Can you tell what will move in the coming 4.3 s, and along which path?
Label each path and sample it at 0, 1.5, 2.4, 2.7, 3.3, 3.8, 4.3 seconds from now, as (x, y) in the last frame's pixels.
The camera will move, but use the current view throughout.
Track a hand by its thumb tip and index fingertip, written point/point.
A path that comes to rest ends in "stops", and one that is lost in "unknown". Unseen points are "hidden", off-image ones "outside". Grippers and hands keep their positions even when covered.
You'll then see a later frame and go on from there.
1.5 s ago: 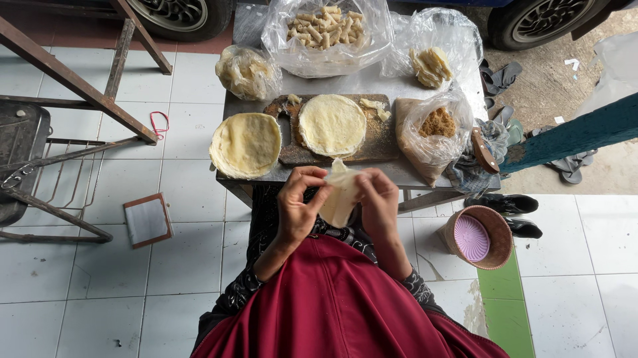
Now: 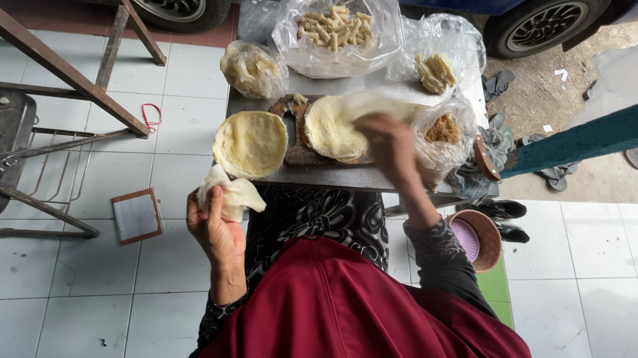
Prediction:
thin round pastry wrapper: (377, 105) (340, 124) (350, 123) (350, 123) hidden hidden hidden
thin round pastry wrapper: (230, 195) hidden (303, 155) (322, 151) (336, 127) stops
left hand: (215, 190)/(209, 188) (311, 123)/(315, 124) (326, 115)/(329, 110) (329, 131)/(330, 105) (332, 108)/(326, 89) (322, 111)/(321, 96) (331, 145)/(334, 144)
right hand: (368, 127)/(361, 127) (350, 121)/(347, 119) (350, 152)/(342, 126) (341, 136)/(338, 131) (343, 103)/(350, 96) (351, 107)/(359, 96) (356, 145)/(353, 141)

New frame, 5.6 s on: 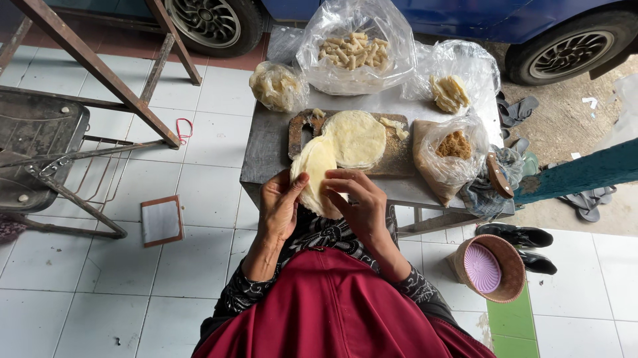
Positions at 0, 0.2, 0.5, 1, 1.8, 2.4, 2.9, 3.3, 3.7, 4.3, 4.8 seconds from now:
stack of round pastry wrappers: (315, 175) (321, 174) (320, 174) (325, 183) (248, 183) (267, 188) (277, 186) (298, 177) (314, 174) (317, 173) (325, 178)
thin round pastry wrapper: hidden hidden hidden (342, 176) (432, 142) (354, 137) stops
left hand: (304, 178)/(307, 169) (307, 181)/(310, 171) (313, 183)/(317, 180) (320, 193)/(321, 177) (220, 187)/(229, 173) (239, 188)/(246, 178) (249, 185)/(257, 176) (261, 178)/(282, 166) (297, 185)/(311, 174) (304, 188)/(318, 179) (311, 191)/(327, 182)
right hand: (322, 196)/(324, 180) (329, 194)/(332, 182) (336, 189)/(339, 180) (346, 177)/(345, 166) (440, 134)/(438, 124) (362, 156)/(356, 152) (347, 176)/(349, 157) (354, 176)/(357, 156) (321, 193)/(326, 180) (325, 200)/(327, 192) (323, 204)/(331, 192)

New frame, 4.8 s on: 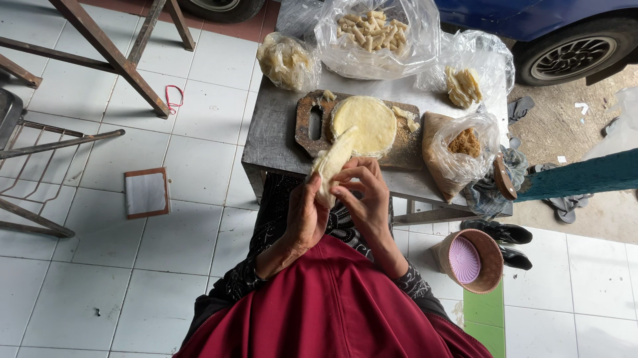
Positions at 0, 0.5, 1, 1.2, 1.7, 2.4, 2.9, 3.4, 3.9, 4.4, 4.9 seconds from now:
left hand: (313, 177)/(330, 169) (311, 180)/(327, 171) (314, 179)/(329, 175) (313, 179)/(328, 174) (309, 178)/(324, 171) (314, 178)/(329, 175) (318, 180)/(328, 186) (318, 184)/(329, 186) (322, 185)/(335, 184) (322, 186)/(335, 175) (331, 188)/(336, 168)
right hand: (326, 191)/(335, 180) (326, 187)/(335, 176) (332, 185)/(338, 176) (331, 186)/(337, 180) (331, 186)/(333, 181) (328, 189)/(331, 185) (328, 191)/(336, 183) (330, 192)/(340, 184) (332, 189)/(339, 187) (337, 188)/(341, 184) (339, 188)/(340, 191)

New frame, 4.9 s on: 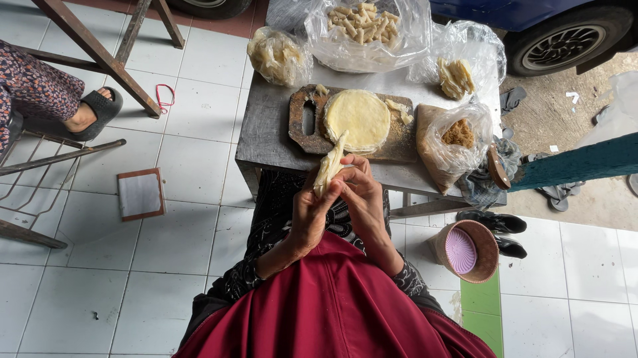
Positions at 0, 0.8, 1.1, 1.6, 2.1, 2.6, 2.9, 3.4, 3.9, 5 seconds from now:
stack of round pastry wrappers: (330, 166) (323, 172) (322, 178) (332, 182) (341, 176) (323, 183) (317, 180) (280, 172) (255, 167) (287, 167)
thin round pastry wrapper: hidden (332, 177) (341, 171) (345, 182) (356, 172) (351, 178) (354, 178) (362, 187) (382, 102) (357, 118)
left hand: (326, 183)/(331, 163) (317, 187)/(319, 163) (314, 172)/(320, 159) (332, 198)/(329, 167) (335, 196)/(338, 175) (312, 179)/(313, 175) (298, 173)/(301, 171) (246, 171)/(247, 157) (224, 168)/(223, 155) (251, 163)/(268, 156)
right hand: (335, 183)/(335, 185) (335, 177)/(339, 180) (342, 173)/(356, 164) (340, 172)/(342, 165) (347, 180)/(349, 168) (353, 181)/(354, 169) (367, 169)/(363, 168) (402, 181)/(387, 176) (387, 116)/(379, 112) (359, 157)/(364, 140)

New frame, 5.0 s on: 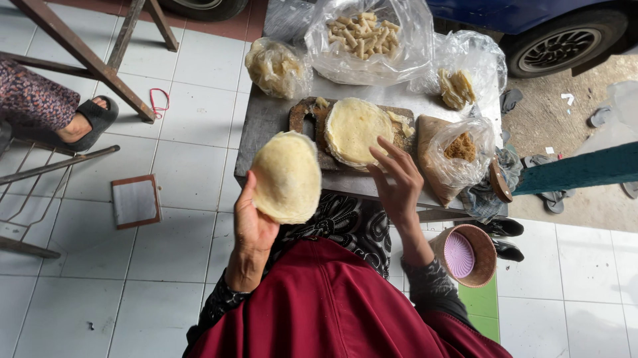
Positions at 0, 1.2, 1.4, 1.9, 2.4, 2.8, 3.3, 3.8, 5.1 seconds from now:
stack of round pastry wrappers: (286, 178) (335, 175) (334, 175) (335, 182) (333, 191) (329, 194) (325, 204) (305, 206) (262, 187)
thin round pastry wrapper: hidden hidden hidden (344, 195) (349, 190) (347, 201) (354, 194) (347, 204) (359, 131)
left hand: (250, 175)/(267, 166) (317, 196)/(334, 191) (318, 194)/(335, 190) (328, 196)/(341, 184) (324, 201)/(329, 185) (326, 201)/(320, 196) (325, 199)/(326, 192) (287, 199)/(289, 195) (239, 186)/(240, 174)
right hand: (360, 169)/(365, 152) (331, 208)/(341, 197) (338, 201)/(342, 198) (355, 192)/(352, 191) (355, 187)/(356, 190) (357, 199)/(363, 179) (361, 192)/(363, 187) (365, 198)/(357, 191) (362, 156)/(351, 146)

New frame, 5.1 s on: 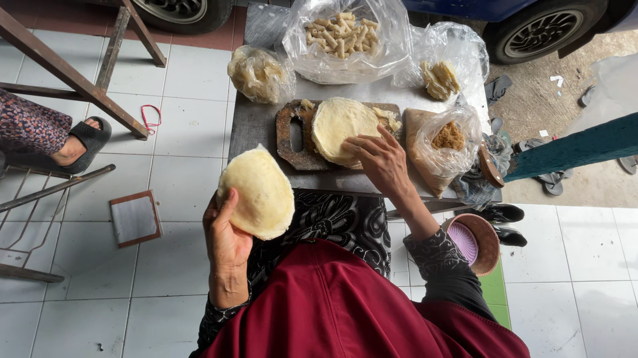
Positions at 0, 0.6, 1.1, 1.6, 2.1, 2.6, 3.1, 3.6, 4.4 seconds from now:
stack of round pastry wrappers: (256, 193) (305, 175) (319, 194) (322, 196) (338, 195) (306, 174) (211, 175) (207, 181) (209, 182)
thin round pastry wrapper: hidden hidden hidden (336, 196) (347, 192) (343, 172) (429, 161) (342, 128) (344, 128)
left hand: (232, 193)/(233, 182) (268, 175)/(287, 164) (309, 193)/(313, 186) (303, 191)/(308, 186) (340, 211)/(330, 173) (291, 171)/(293, 166) (192, 180)/(184, 164) (186, 186)/(178, 169) (189, 186)/(182, 168)
right hand: (353, 154)/(341, 145) (315, 214)/(316, 201) (333, 189)/(330, 184) (346, 183)/(345, 180) (348, 176)/(344, 171) (365, 153)/(353, 142) (457, 144)/(441, 136) (346, 145)/(339, 141) (273, 199)/(260, 192)

